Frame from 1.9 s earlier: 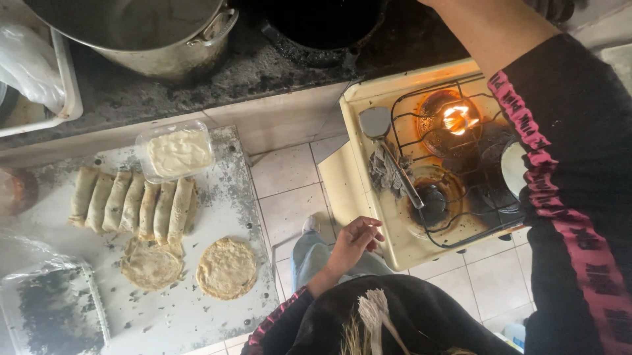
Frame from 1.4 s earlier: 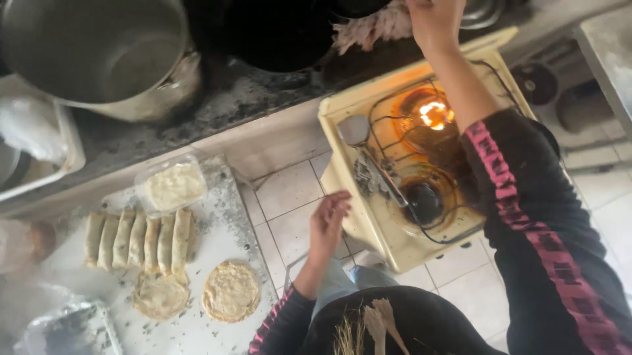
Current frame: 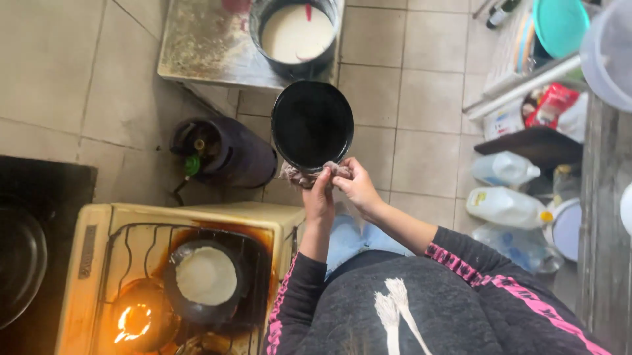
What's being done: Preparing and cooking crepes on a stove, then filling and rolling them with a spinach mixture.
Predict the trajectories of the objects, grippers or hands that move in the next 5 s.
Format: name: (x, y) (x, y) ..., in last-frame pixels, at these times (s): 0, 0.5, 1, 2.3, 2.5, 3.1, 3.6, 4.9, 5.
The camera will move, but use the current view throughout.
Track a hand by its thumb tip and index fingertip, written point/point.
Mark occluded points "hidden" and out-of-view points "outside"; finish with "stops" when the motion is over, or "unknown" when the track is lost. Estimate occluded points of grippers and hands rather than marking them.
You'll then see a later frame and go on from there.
small black crepe pan: (312, 125) (251, 101) (265, 82) (285, 33) (289, 22) (274, 21) (268, 43) (166, 338) (151, 354)
pinkish-brown rag: (311, 175) (276, 138) (294, 113) (304, 71) (308, 64) (301, 65) (297, 81) outside outside
red plastic ladle: (307, 35) (303, 24) (305, 30) outside outside outside outside (317, 6) (317, 6)
left hand: (327, 171)/(322, 164) (276, 127)/(279, 127) (293, 104)/(299, 105) (303, 60)/(310, 62) (305, 53)/(312, 54) (302, 54)/(304, 53) (295, 67)/(288, 69) outside/(209, 351) outside
right hand: (333, 175)/(336, 167) (315, 20)/(311, 19) (308, 7)/(309, 5) outside outside outside outside (257, 78)/(260, 74) (255, 98)/(259, 95)

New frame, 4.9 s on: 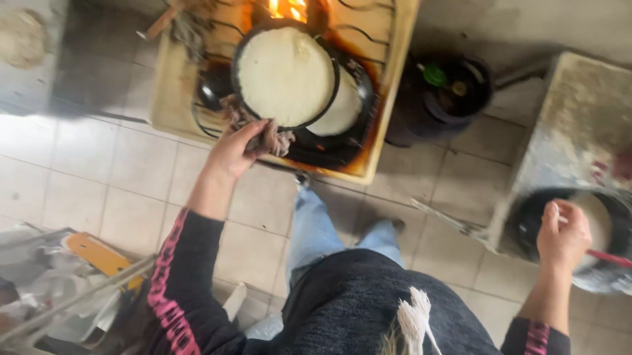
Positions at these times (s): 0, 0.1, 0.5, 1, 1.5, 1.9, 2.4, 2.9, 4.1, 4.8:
small black crepe pan: (285, 76) (267, 52) (278, 6) stops
pinkish-brown rag: (259, 130) (239, 101) (254, 45) (231, 12) (206, 50) (231, 131) (96, 122) (106, 107) (265, 142) (266, 143)
metal spatula: (168, 15) (168, 15) (168, 15) (168, 15) (168, 15) (168, 15) (168, 15) outside (356, 100) (341, 101)
dark frying pan with crepe: (344, 102) (344, 102) (344, 102) (344, 102) (344, 102) (344, 102) (344, 102) (344, 102) (344, 102) (318, 125)
left hand: (257, 124)/(263, 120) (241, 93)/(248, 90) (254, 33)/(262, 39) (246, 17)/outside (200, 52)/(192, 39) (234, 140)/(229, 122) (93, 114)/(86, 110) (111, 103)/(113, 92) (263, 139)/(266, 127) (264, 141)/(261, 126)
right hand: (552, 208)/(556, 210) (528, 200)/(529, 203) (505, 210)/(509, 215) (479, 207)/(485, 210) (466, 164)/(474, 151) (234, 159)/(237, 142) (153, 86)/(163, 81) (179, 32)/(178, 38) (375, 155)/(378, 137) (354, 154)/(357, 136)

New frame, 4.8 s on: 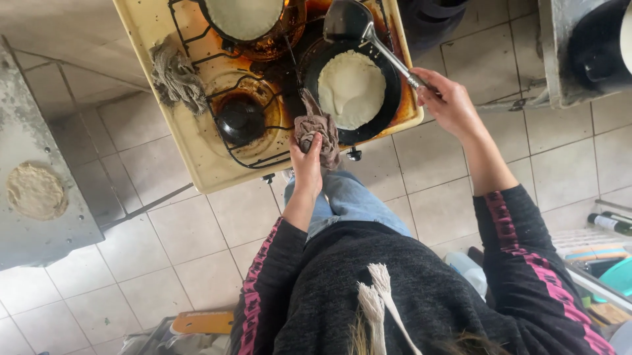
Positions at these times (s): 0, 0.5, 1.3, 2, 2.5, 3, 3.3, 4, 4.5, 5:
small black crepe pan: (244, 13) (244, 13) (244, 13) (244, 13) (244, 13) (244, 13) (244, 13) outside outside outside
pinkish-brown rag: (318, 135) (344, 161) (327, 157) (320, 136) (239, 201) (173, 211) (155, 171) (219, 50) (221, 52) (209, 60)
metal spatula: (378, 47) (388, 44) (409, 42) (427, 29) (320, 56) (185, 119) (277, 39) outside outside outside
left hand: (317, 134)/(302, 124) (340, 154)/(333, 145) (327, 151)/(314, 142) (321, 134)/(307, 122) (226, 199)/(223, 189) (168, 212)/(164, 196) (149, 167)/(147, 151) (218, 30)/(205, 28) (219, 34)/(207, 29) (205, 42)/(198, 43)
right hand: (419, 90)/(411, 71) (430, 92)/(422, 73) (445, 87)/(437, 72) (453, 83)/(453, 63) (371, 110)/(365, 97) (223, 174)/(223, 152) (288, 93)/(289, 71) (309, 37)/(317, 10) (303, 33)/(309, 6) (306, 24)/(312, 4)

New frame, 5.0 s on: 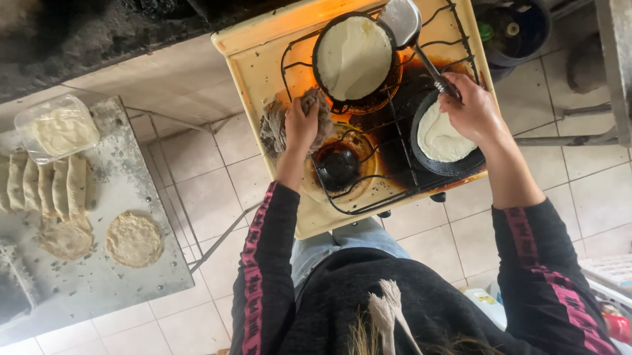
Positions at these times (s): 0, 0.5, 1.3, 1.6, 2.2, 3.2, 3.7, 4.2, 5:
pinkish-brown rag: (315, 116) (324, 125) (328, 122) (329, 120) (323, 118) (338, 107) (325, 157) (278, 217) (224, 246)
metal spatula: (417, 49) (420, 56) (433, 89) (433, 83) (434, 77) (425, 26) (424, 35) (257, 125) (174, 182)
left hand: (316, 102)/(304, 101) (331, 116)/(312, 108) (332, 109)/(321, 106) (332, 106)/(324, 103) (328, 102)/(322, 101) (339, 92)/(322, 90) (334, 151)/(315, 137) (313, 218)/(301, 193) (146, 293)/(140, 287)
right hand: (444, 95)/(447, 77) (450, 95)/(452, 80) (481, 109)/(473, 101) (494, 103)/(486, 92) (498, 90)/(488, 87) (455, 68)/(456, 43) (460, 82)/(464, 65) (295, 150)/(297, 135) (144, 231)/(132, 216)

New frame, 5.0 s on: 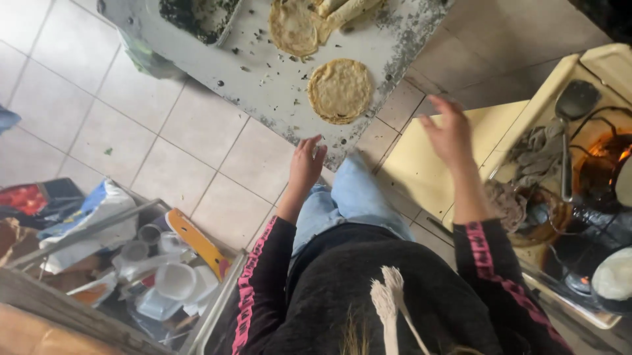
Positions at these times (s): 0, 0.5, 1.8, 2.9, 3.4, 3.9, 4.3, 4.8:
pale cooked crepe: (340, 91) (340, 91) (340, 91) (379, 42) (359, 21) stops
brown-spotted crepe: hidden hidden hidden (331, 79) (310, 78) (285, 97) (294, 101) (294, 101)
left hand: (325, 149)/(321, 138) (322, 80)/(312, 70) (319, 74)/(311, 68) (316, 78)/(301, 59) (300, 78)/(298, 68) (297, 102)/(291, 85) (222, 41)/(176, 40) (224, 41)/(175, 38)
right hand: (421, 117)/(431, 97) (358, 16)/outside unknown

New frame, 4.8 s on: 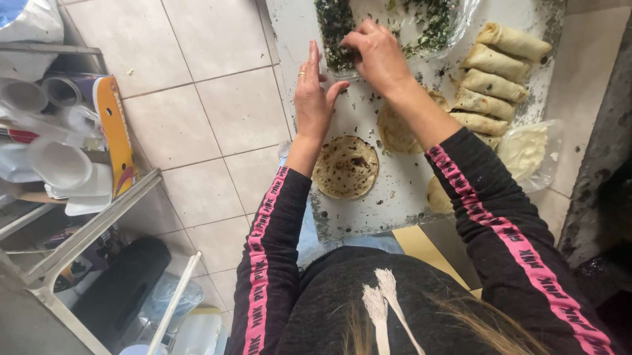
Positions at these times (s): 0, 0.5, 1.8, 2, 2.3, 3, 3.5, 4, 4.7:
handful of chopped spinach: (349, 54) (355, 128) (354, 152) (354, 152) (354, 152) (355, 153) (362, 156) (363, 154) (350, 153)
left hand: (349, 86)/(310, 40) (312, 136)/(325, 113) (341, 131)/(343, 111) (343, 117)/(348, 102) (339, 111)/(348, 89) (349, 166)/(357, 147) (349, 165)/(358, 150) (347, 164)/(353, 143) (341, 159)/(342, 150)
right hand: (360, 55)/(346, 40) (352, 136)/(343, 120) (388, 158)/(391, 148) (369, 131)/(370, 119) (368, 112)/(371, 93) (364, 164)/(362, 153) (366, 168)/(366, 156) (380, 72)/(380, 49) (354, 159)/(353, 148)

